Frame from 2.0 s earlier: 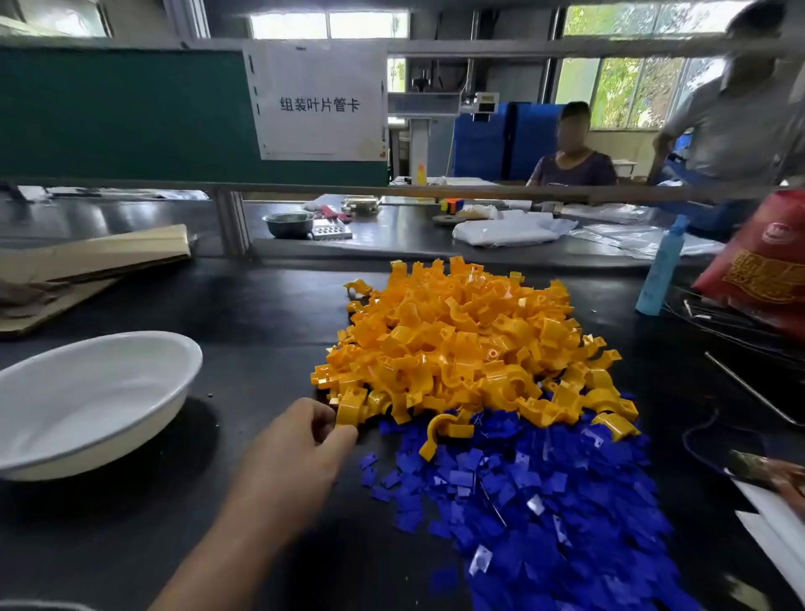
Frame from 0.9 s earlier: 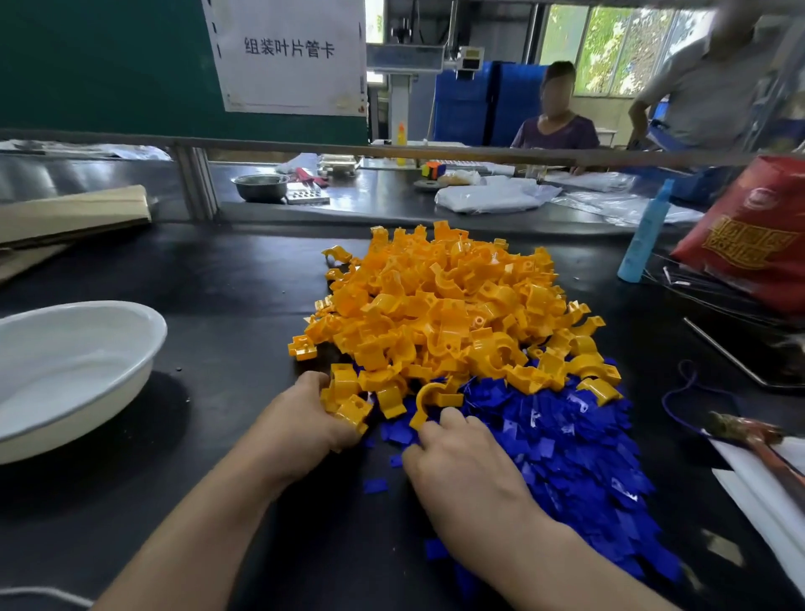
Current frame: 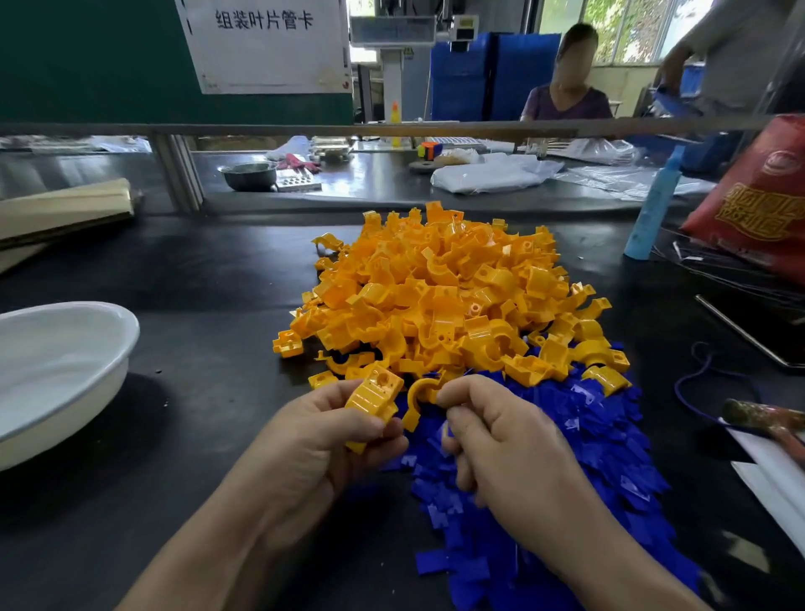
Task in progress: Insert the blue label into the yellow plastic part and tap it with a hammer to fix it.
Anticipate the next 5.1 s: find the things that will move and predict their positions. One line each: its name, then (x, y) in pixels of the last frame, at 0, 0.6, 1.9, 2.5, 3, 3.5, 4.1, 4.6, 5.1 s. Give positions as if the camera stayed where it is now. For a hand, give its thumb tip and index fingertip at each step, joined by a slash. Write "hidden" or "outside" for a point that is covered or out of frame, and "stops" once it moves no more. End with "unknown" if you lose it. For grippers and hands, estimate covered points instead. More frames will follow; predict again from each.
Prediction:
small hammer: (786, 437) (786, 437) (786, 437) (786, 437) (803, 453) outside outside (786, 414) (378, 553)
yellow plastic pipe clamp: (372, 401) (415, 434) (428, 467) (424, 467) (299, 483) (284, 464) (283, 475) (274, 479) (289, 489)
small blue label: hidden (433, 409) (428, 420) (424, 415) (320, 454) (304, 455) (307, 457) (301, 460) (316, 467)
left hand: (393, 437)/(393, 392) (441, 442)/(422, 401) (423, 427)/(441, 421) (422, 425)/(439, 424) (302, 464)/(302, 439) (288, 481)/(253, 463) (311, 477)/(282, 451) (306, 478)/(275, 457) (324, 489)/(299, 459)
right hand: (452, 400)/(428, 400) (437, 409)/(415, 405) (441, 426)/(430, 417) (434, 422)/(427, 416) (648, 360)/(648, 336) outside/(784, 454) outside (776, 434)/(720, 426) (392, 551)/(379, 471)

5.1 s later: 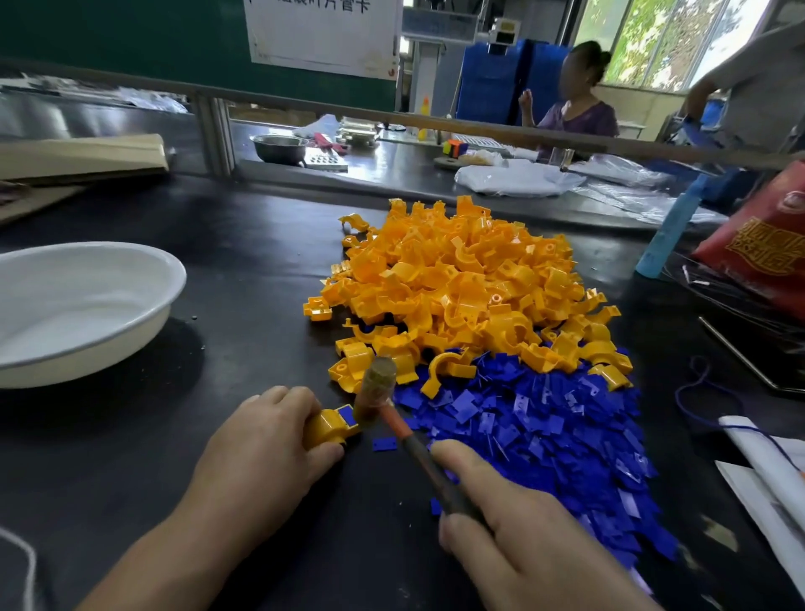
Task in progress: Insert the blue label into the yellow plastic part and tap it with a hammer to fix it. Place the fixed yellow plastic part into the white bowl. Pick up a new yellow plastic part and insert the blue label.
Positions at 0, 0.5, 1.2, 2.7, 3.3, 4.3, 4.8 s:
small hammer: (430, 466) (420, 463) (460, 378) (601, 418) stops
yellow plastic pipe clamp: (328, 427) (326, 426) (330, 426) (66, 317) stops
yellow plastic pipe clamp: (352, 368) (352, 368) (352, 368) (371, 372) (392, 393) (436, 390) (452, 397)
left hand: (353, 435)/(333, 407) (351, 432)/(329, 407) (351, 436)/(330, 404) (389, 394)/(369, 385) (404, 411)/(403, 385) (455, 416)/(433, 408) (468, 428)/(444, 413)
right hand: (429, 477)/(423, 411) (425, 472)/(406, 406) (465, 408)/(446, 351) (384, 446)/(392, 422) (453, 418)/(451, 401) (475, 367)/(464, 352) (465, 369)/(459, 361)

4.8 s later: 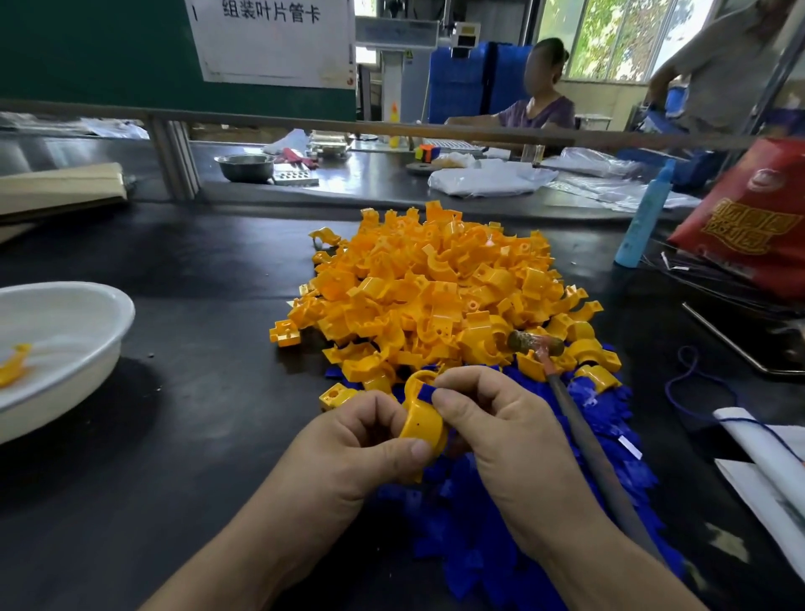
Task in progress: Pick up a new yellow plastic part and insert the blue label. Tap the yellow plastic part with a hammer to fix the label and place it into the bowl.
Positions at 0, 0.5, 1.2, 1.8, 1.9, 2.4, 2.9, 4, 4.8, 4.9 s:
small hammer: (582, 436) (582, 436) (582, 436) (585, 443) (584, 444) (564, 405) (398, 561) (408, 535) (557, 411) (560, 416)
yellow plastic pipe clamp: (421, 426) (419, 453) (401, 456) (319, 466) (319, 467) (319, 466) (314, 468) (315, 469) (148, 429) (125, 423)
small blue label: (428, 394) (420, 405) (407, 417) (337, 445) (337, 447) (336, 449) (335, 451) (335, 451) hidden hidden
left hand: (439, 462)/(416, 443) (421, 408)/(422, 421) (400, 420)/(408, 423) (358, 492)/(311, 439) (346, 484)/(310, 447) (340, 465)/(318, 429) (339, 467)/(317, 436) (336, 469)/(319, 422) (80, 363)/(47, 345) (142, 343)/(118, 328)
right hand: (436, 391)/(427, 383) (433, 406)/(423, 391) (419, 411)/(414, 402) (556, 448)/(574, 422) (562, 444)/(575, 421) (564, 433)/(553, 383) (449, 564)/(465, 507) (472, 514)/(442, 452) (550, 428)/(556, 375) (549, 430)/(553, 380)

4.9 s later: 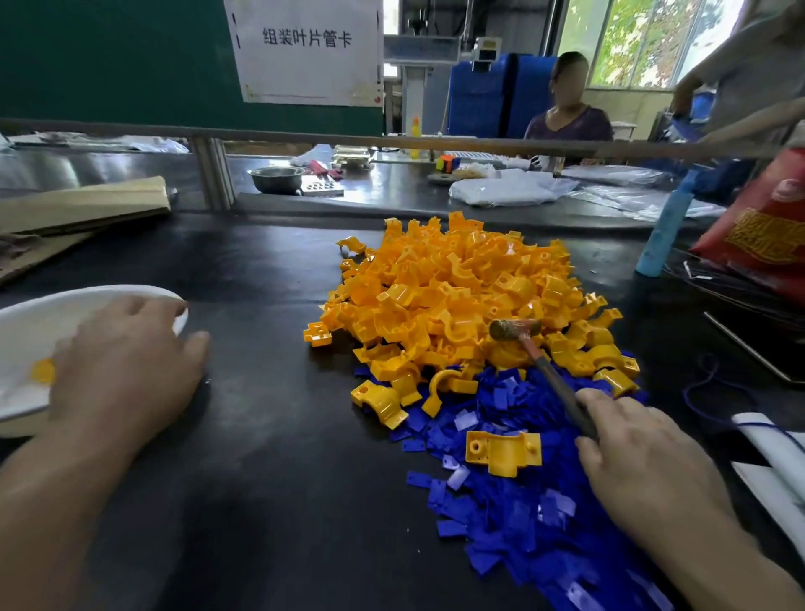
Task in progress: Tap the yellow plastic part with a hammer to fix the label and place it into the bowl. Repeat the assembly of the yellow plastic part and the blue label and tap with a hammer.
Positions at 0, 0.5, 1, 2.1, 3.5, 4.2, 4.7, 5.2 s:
small hammer: (575, 407) (595, 427) (595, 427) (595, 427) (595, 427) (595, 427) (595, 427) (589, 422)
yellow plastic pipe clamp: (169, 403) (78, 378) stops
yellow plastic pipe clamp: (503, 451) (471, 447) (437, 401) (419, 437) (443, 449) (446, 455) (345, 441) (336, 445)
small blue label: hidden hidden hidden hidden (449, 409) (450, 413) (364, 412) (342, 435)
left hand: (198, 338)/(177, 325) (408, 407)/(384, 377) (427, 387)/(440, 391) (425, 421)/(419, 399) (443, 419)/(457, 411) (438, 410)/(457, 416) (352, 401)/(366, 408) (358, 452)/(328, 421)
right hand: (566, 427)/(570, 380) (476, 442)/(452, 408) (444, 403)/(426, 413) (461, 418)/(459, 424) (465, 420)/(448, 401) (465, 418)/(449, 402) (550, 398)/(557, 351) (590, 430)/(588, 402)

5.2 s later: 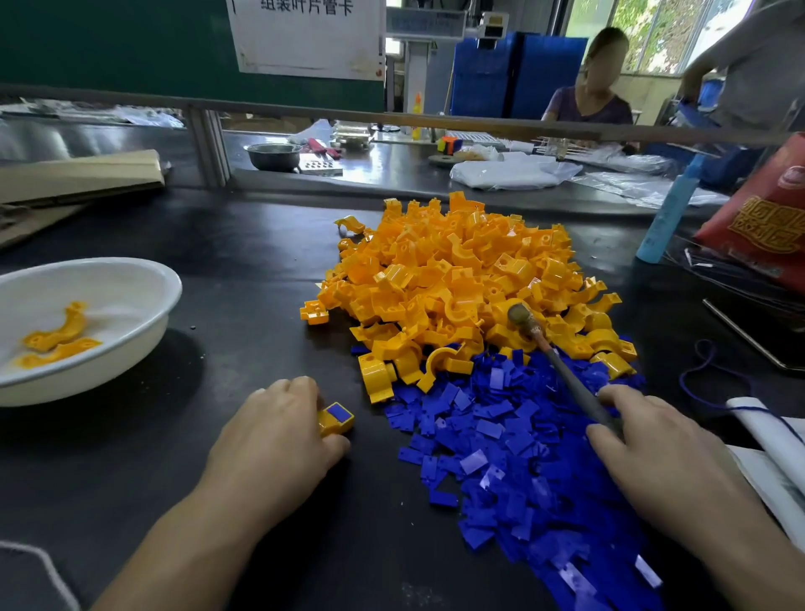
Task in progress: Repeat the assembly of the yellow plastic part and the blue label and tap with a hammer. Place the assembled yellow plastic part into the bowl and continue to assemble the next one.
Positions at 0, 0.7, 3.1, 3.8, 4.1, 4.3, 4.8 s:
small hammer: (587, 401) (440, 453) (589, 367) (627, 430) stops
yellow plastic pipe clamp: (376, 377) (376, 377) (376, 377) (391, 382) (394, 389) (401, 378) (419, 385)
left hand: (354, 429)/(325, 398) (360, 431)/(335, 406) (381, 355)/(337, 354) (405, 397)/(373, 347) (398, 411)/(385, 364) (393, 411)/(394, 368) (433, 391)/(434, 381)
right hand: (586, 411)/(586, 383) (457, 483)/(452, 420) (507, 433)/(522, 391) (449, 421)/(449, 418) (453, 400)/(457, 404) (457, 398)/(459, 399) (465, 397)/(468, 385)

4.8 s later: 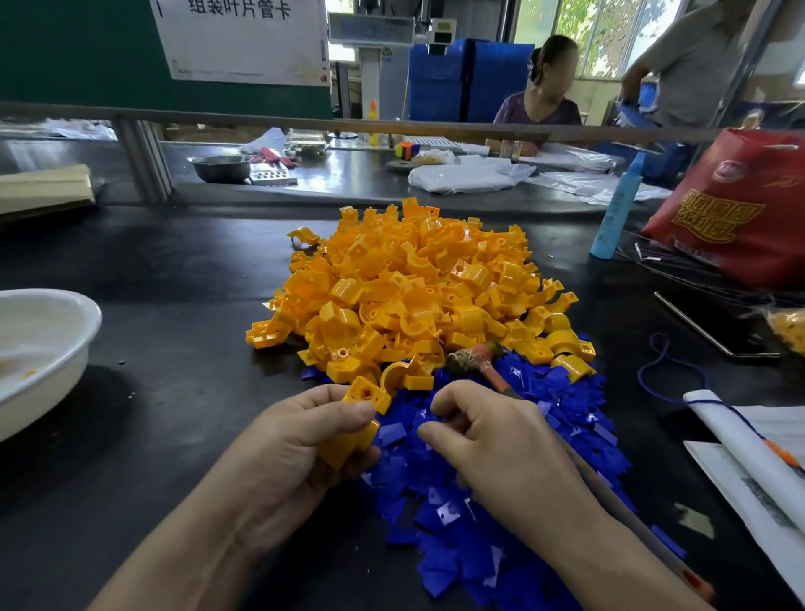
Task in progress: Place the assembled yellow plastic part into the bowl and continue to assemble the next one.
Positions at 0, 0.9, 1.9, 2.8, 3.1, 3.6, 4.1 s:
small hammer: (585, 474) (585, 474) (585, 474) (585, 474) (565, 456) (547, 441) (553, 406)
yellow plastic pipe clamp: (353, 423) (392, 439) (403, 457) (400, 464) (338, 440) (284, 460) (288, 451)
small blue label: hidden (405, 405) (405, 411) (405, 416) (353, 403) (298, 444) (301, 434)
left hand: (382, 420)/(384, 408) (406, 431)/(391, 394) (396, 407)/(413, 411) (394, 406)/(411, 411) (345, 391)/(357, 399) (295, 424)/(267, 413) (312, 453)/(278, 423)
right hand: (419, 421)/(422, 407) (417, 404)/(401, 398) (417, 416)/(404, 396) (416, 420)/(401, 408) (443, 399)/(433, 356) (525, 447)/(534, 408) (558, 420)/(531, 389)

